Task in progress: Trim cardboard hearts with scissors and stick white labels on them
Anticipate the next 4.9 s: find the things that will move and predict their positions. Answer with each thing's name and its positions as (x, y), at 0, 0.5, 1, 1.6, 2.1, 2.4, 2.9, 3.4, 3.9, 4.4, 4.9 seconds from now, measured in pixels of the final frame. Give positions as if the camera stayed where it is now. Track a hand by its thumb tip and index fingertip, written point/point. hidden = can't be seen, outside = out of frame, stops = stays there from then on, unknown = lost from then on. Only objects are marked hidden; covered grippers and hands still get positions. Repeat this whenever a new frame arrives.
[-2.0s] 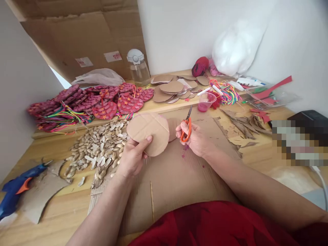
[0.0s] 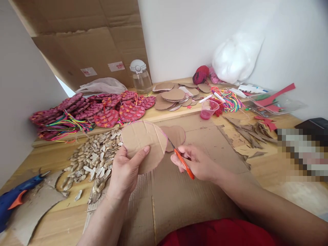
cardboard heart with purple outline: (145, 145) (147, 146) (148, 147) (148, 147) (148, 147) (148, 147) (148, 147) (147, 148) (150, 150) (149, 150) (151, 151)
left hand: (149, 146)/(139, 135) (152, 148)/(142, 136) (152, 148)/(142, 136) (153, 148)/(142, 135) (153, 147)/(142, 135) (152, 148)/(141, 136) (153, 148)/(142, 136) (152, 147)/(141, 136) (154, 152)/(147, 140) (150, 152)/(144, 139) (152, 154)/(147, 144)
right hand: (169, 163)/(185, 163) (171, 158)/(182, 164) (169, 157)/(184, 163) (170, 155)/(183, 163) (171, 156)/(186, 163) (171, 157)/(186, 164) (171, 157)/(188, 165) (171, 156)/(186, 166) (171, 159)/(186, 168) stops

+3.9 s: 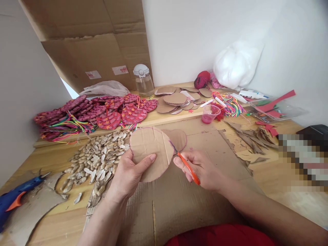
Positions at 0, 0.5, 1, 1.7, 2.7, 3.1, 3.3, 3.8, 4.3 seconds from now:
cardboard heart with purple outline: (152, 153) (151, 153) (153, 155) (154, 156) (152, 157) (155, 161) (154, 161) (154, 161) (155, 163)
left hand: (156, 156)/(149, 143) (152, 156)/(146, 142) (154, 158)/(149, 147) (156, 159)/(153, 149) (152, 153)/(151, 146) (155, 157)/(155, 150) (156, 157)/(155, 150) (154, 157)/(153, 150) (157, 160)/(158, 155)

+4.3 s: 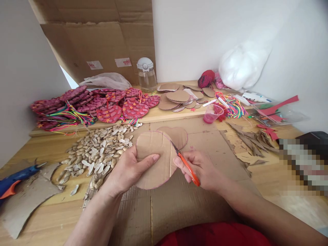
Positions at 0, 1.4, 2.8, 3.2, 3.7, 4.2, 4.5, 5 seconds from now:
cardboard heart with purple outline: (156, 159) (157, 160) (157, 161) (157, 161) (159, 162) (158, 161) (160, 166) (160, 165)
left hand: (158, 156)/(158, 151) (162, 157)/(160, 151) (160, 158)/(160, 153) (160, 157)/(157, 152) (162, 159)/(161, 151) (160, 158)/(159, 150) (165, 162)/(162, 153) (165, 161)/(162, 153)

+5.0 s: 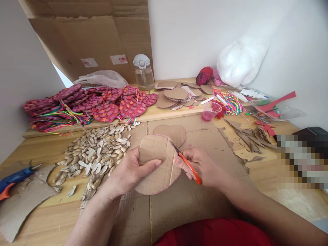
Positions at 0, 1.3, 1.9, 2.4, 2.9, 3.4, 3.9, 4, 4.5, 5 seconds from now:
orange-handled scissors: (185, 161) (184, 161) (185, 162) (185, 162) (185, 164) (185, 165) (187, 154) (188, 153) (191, 154) (191, 154)
cardboard heart with purple outline: (158, 164) (157, 166) (157, 169) (156, 169) (155, 174) (152, 174) (156, 149) (157, 148) (156, 150) (155, 151)
left hand: (163, 160)/(160, 152) (161, 164)/(159, 154) (163, 167)/(161, 159) (160, 168)/(160, 158) (162, 174)/(164, 162) (159, 175)/(163, 164) (141, 139)/(143, 137) (149, 143)/(146, 137) (157, 148)/(145, 136) (155, 148)/(143, 136)
right hand: (173, 163)/(189, 172) (172, 163)/(189, 170) (172, 166)/(189, 175) (171, 166)/(189, 173) (171, 169)/(190, 176) (172, 171)/(191, 173) (175, 151)/(190, 160) stops

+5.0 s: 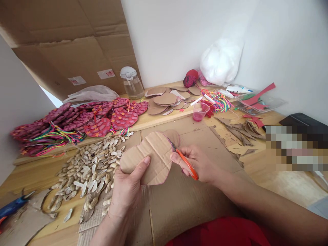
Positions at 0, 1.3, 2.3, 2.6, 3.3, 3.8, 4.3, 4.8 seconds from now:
orange-handled scissors: (183, 158) (189, 146) (186, 158) (181, 160) (217, 136) (182, 157) (183, 156) (193, 141)
cardboard heart with purple outline: (149, 159) (145, 156) (133, 151) (135, 151) (142, 155) (153, 157) (154, 161) (170, 182)
left hand: (148, 157)/(136, 146) (144, 154)/(136, 145) (132, 150)/(124, 141) (134, 153)/(126, 142) (140, 156)/(135, 142) (146, 157)/(144, 146) (137, 151)/(139, 150) (150, 158)/(154, 160)
right hand: (169, 158)/(184, 166) (178, 136)/(184, 160) (182, 158)/(192, 164) (183, 158)/(188, 163) (208, 135)/(214, 138) (169, 158)/(176, 161) (171, 161)/(176, 159) (179, 141)/(187, 147)

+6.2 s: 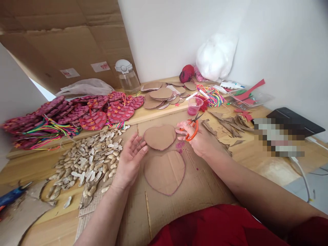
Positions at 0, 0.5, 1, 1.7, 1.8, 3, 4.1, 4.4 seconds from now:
orange-handled scissors: (192, 127) (190, 126) (172, 133) (179, 131) stops
cardboard heart with purple outline: (165, 172) (165, 172) (165, 172) (165, 172) (165, 172) (166, 176) (169, 138) (170, 146)
plain cardboard heart: (160, 137) (144, 138) (135, 138) (140, 146) (137, 148) (117, 140) (127, 135) (153, 142)
left hand: (147, 146)/(137, 133) (140, 143)/(132, 133) (137, 144)/(127, 137) (149, 148)/(141, 138) (152, 149)/(144, 140) (138, 142)/(140, 141) (146, 146)/(146, 140) (148, 155)/(149, 137)
right hand: (183, 122)/(181, 125) (180, 124)/(180, 132) (177, 134)/(176, 127) (164, 157)/(167, 158) (164, 155)/(167, 157) (173, 182)/(175, 156) (176, 138)/(174, 134) (168, 155)/(167, 136)

